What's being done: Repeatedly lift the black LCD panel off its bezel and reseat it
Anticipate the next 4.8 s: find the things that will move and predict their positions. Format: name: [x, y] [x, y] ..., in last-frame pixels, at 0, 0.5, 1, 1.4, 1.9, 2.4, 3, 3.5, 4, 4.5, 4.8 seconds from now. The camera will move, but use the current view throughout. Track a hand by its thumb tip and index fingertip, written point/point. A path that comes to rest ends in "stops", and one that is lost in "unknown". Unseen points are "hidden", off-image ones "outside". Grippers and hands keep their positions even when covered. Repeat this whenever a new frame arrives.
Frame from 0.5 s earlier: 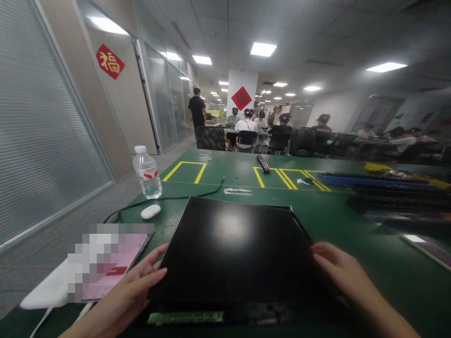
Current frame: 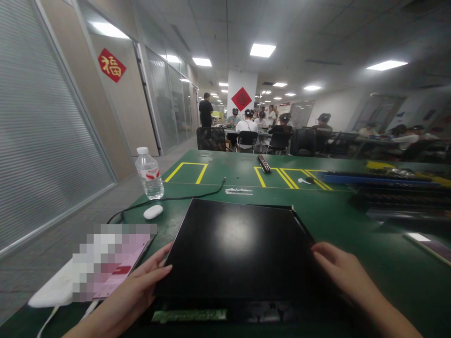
left hand: [174, 261]/[173, 243] [173, 271]/[173, 242] [173, 270]/[173, 240] [173, 270]/[173, 240] [176, 260]/[178, 240] [176, 262]/[179, 240] [176, 267]/[178, 246] [175, 275]/[179, 249] [175, 272]/[180, 250] [174, 275]/[181, 254] [174, 275]/[181, 254]

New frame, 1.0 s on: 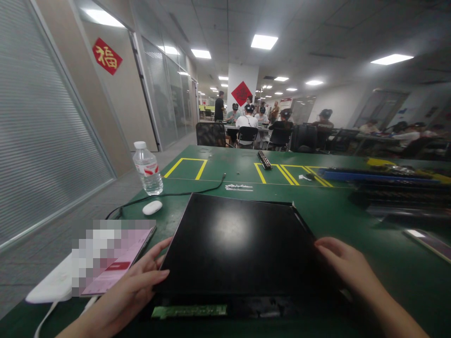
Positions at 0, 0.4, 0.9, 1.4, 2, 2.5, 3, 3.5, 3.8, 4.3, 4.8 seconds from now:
left hand: [173, 266]/[172, 235] [173, 266]/[173, 235] [176, 256]/[177, 236] [176, 258]/[179, 236] [176, 262]/[178, 241] [175, 270]/[179, 245] [175, 267]/[180, 246] [174, 270]/[181, 250] [174, 270]/[181, 249] [169, 279]/[180, 252] [161, 292]/[180, 264]

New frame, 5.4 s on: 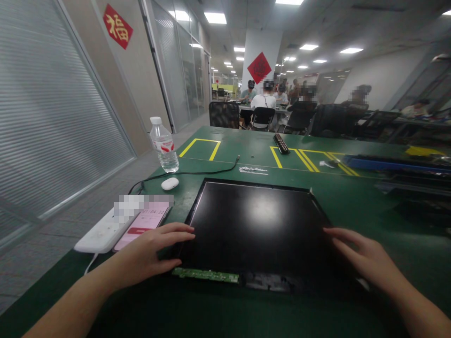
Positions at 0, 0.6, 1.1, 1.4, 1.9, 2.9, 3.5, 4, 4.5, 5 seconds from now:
left hand: [176, 258]/[197, 238] [176, 258]/[192, 236] [175, 259]/[188, 243] [175, 260]/[186, 250] [176, 259]/[186, 254] [180, 255]/[190, 246] [182, 240]/[192, 226] [180, 241]/[195, 225] [181, 241]/[193, 225] [181, 233]/[190, 211]
right hand: [332, 239]/[323, 233] [341, 235]/[335, 231] [339, 239]/[333, 235] [340, 239]/[332, 235] [340, 240]/[332, 234] [338, 240]/[330, 234] [339, 240]/[330, 235] [339, 241]/[330, 234] [339, 240]/[329, 234] [335, 238]/[325, 231]

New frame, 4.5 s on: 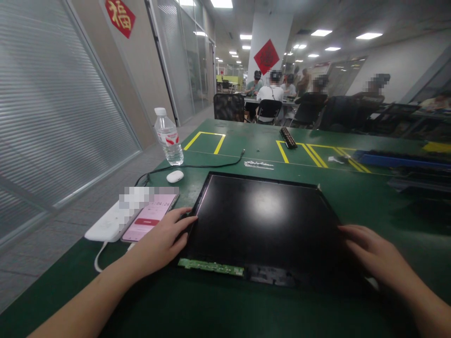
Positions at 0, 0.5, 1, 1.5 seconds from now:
left hand: [186, 232]/[198, 218] [187, 225]/[195, 204] [189, 221]/[186, 203] [196, 223]/[189, 207]

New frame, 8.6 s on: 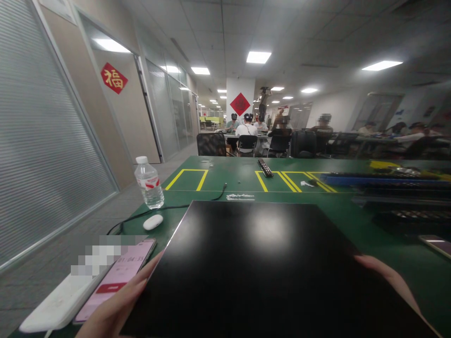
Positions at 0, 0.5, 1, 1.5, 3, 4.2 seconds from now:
black LCD panel: [257, 258] [238, 257] [231, 256] [231, 256] [239, 257] [239, 254]
left hand: [141, 274]/[162, 250] [137, 273]/[133, 260] [144, 268]/[155, 243] [156, 267]/[157, 245] [170, 270]/[170, 249] [170, 269]/[168, 249]
right hand: [351, 273]/[355, 257] [327, 257]/[313, 254] [327, 254]/[316, 245] [331, 249]/[321, 243] [322, 253]/[318, 252] [321, 259]/[317, 257]

